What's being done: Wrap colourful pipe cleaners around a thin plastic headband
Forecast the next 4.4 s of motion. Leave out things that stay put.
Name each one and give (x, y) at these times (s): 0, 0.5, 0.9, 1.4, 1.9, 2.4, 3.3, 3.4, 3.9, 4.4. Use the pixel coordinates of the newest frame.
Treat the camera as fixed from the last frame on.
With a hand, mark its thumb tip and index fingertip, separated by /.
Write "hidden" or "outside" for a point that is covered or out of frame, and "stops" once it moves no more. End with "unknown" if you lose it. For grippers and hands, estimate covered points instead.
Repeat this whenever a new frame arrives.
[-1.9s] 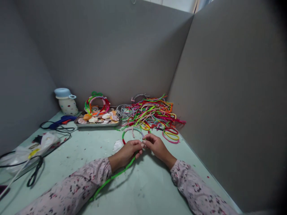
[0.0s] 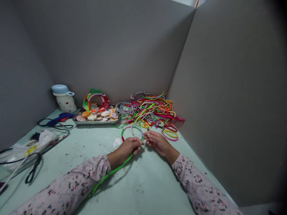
green pipe cleaner: (117, 169) (118, 168) (118, 168) (120, 165) (122, 164) (125, 162) (132, 158) (131, 157) (136, 153) (141, 150)
left hand: (144, 143)/(142, 146) (145, 143)/(142, 146) (144, 141)/(145, 146) (145, 141)/(145, 146) (146, 142)/(146, 146) (146, 144)/(147, 148) (145, 142)/(148, 147) (146, 143)/(147, 148) (147, 143)/(148, 150) (147, 145)/(148, 151)
right hand: (147, 135)/(145, 135) (144, 135)/(146, 140) (147, 133)/(147, 137) (148, 132)/(147, 136) (150, 129)/(150, 133) (152, 128)/(152, 132) (156, 126)/(157, 129) (157, 126)/(158, 128) (159, 124)/(161, 127) (163, 123)/(164, 126)

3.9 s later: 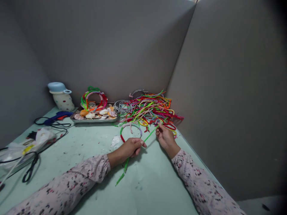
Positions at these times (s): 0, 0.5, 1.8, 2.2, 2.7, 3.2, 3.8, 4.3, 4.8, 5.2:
green pipe cleaner: (135, 151) (140, 147) (146, 143) (145, 142) (149, 144) (149, 143) (150, 143) (151, 140) (153, 141) (154, 140)
left hand: (145, 141)/(146, 148) (146, 143)/(147, 149) (145, 144)/(147, 151) (145, 142)/(147, 149) (146, 146)/(147, 153) (148, 149)/(148, 156) (149, 149)/(149, 157) (146, 146)/(147, 153) (148, 148)/(149, 154) (148, 151)/(149, 155)

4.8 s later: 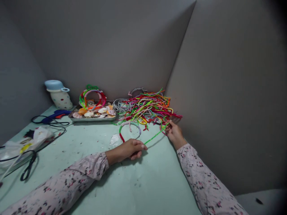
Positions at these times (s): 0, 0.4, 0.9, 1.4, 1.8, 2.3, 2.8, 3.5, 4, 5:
green pipe cleaner: (151, 139) (153, 138) (156, 137) (158, 130) (156, 128) (159, 124) (151, 124) (150, 124) (144, 119) (156, 113)
left hand: (146, 146)/(147, 152) (146, 149)/(147, 153) (146, 149)/(147, 154) (146, 146)/(146, 150) (146, 144)/(146, 149) (145, 143)/(144, 147) (147, 150)/(144, 151) (147, 148)/(145, 149) (145, 138)/(143, 141) (143, 139)/(140, 143)
right hand: (169, 120)/(168, 121) (170, 120)/(169, 121) (172, 119)/(171, 120) (172, 116)/(167, 119) (155, 123)/(152, 125) (151, 127)/(148, 130) (149, 140)/(144, 134) (142, 124)/(140, 124) (146, 128)/(143, 130) (143, 136)/(142, 135)

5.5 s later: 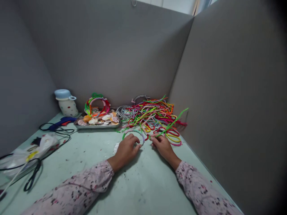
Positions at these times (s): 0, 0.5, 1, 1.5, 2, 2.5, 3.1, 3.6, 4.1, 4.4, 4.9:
green pipe cleaner: (172, 125) (172, 123) (170, 129) (172, 130) (168, 131) (166, 131) (184, 138) (182, 139) (192, 154) (190, 151) (194, 157)
thin partly wrapped headband: (134, 131) (137, 124) (144, 123) (149, 117) (144, 129) stops
left hand: (140, 144)/(139, 143) (137, 139)/(138, 141) (141, 144)/(142, 145) (145, 148)/(145, 150) (143, 142)/(142, 142) (139, 138)/(139, 139) (143, 145)/(143, 145) (142, 144)/(143, 144) (142, 143)/(142, 147) (142, 143)/(141, 149) (142, 143)/(140, 150)
right hand: (151, 137)/(150, 138) (151, 137)/(150, 138) (152, 137)/(151, 142) (151, 136)/(150, 138) (148, 139)/(146, 143) (148, 140)/(148, 145) (149, 142)/(147, 146) (147, 143)/(146, 146) (147, 142)/(144, 144) stops

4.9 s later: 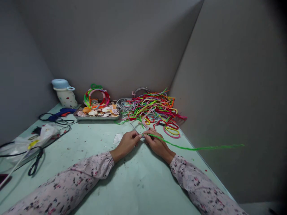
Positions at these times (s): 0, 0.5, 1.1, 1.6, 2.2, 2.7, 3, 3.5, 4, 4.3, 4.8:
green pipe cleaner: (191, 149) (188, 145) (175, 123) (181, 127) (178, 125) (186, 155) (178, 131) (161, 172) (168, 172) (178, 161) (187, 138)
left hand: (141, 135)/(139, 141) (141, 135)/(140, 139) (142, 135)/(138, 140) (141, 135)/(139, 140) (141, 135)/(139, 141) (142, 134)/(139, 141) (141, 135)/(140, 141) (140, 136)/(141, 136) (139, 136)/(142, 135) (139, 137)/(142, 136) (141, 139)/(142, 139)

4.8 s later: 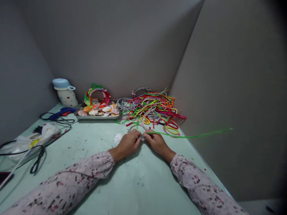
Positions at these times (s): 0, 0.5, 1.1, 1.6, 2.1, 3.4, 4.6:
green pipe cleaner: (186, 137) (175, 124) (164, 116) (156, 112) (158, 112) (161, 111) (158, 112)

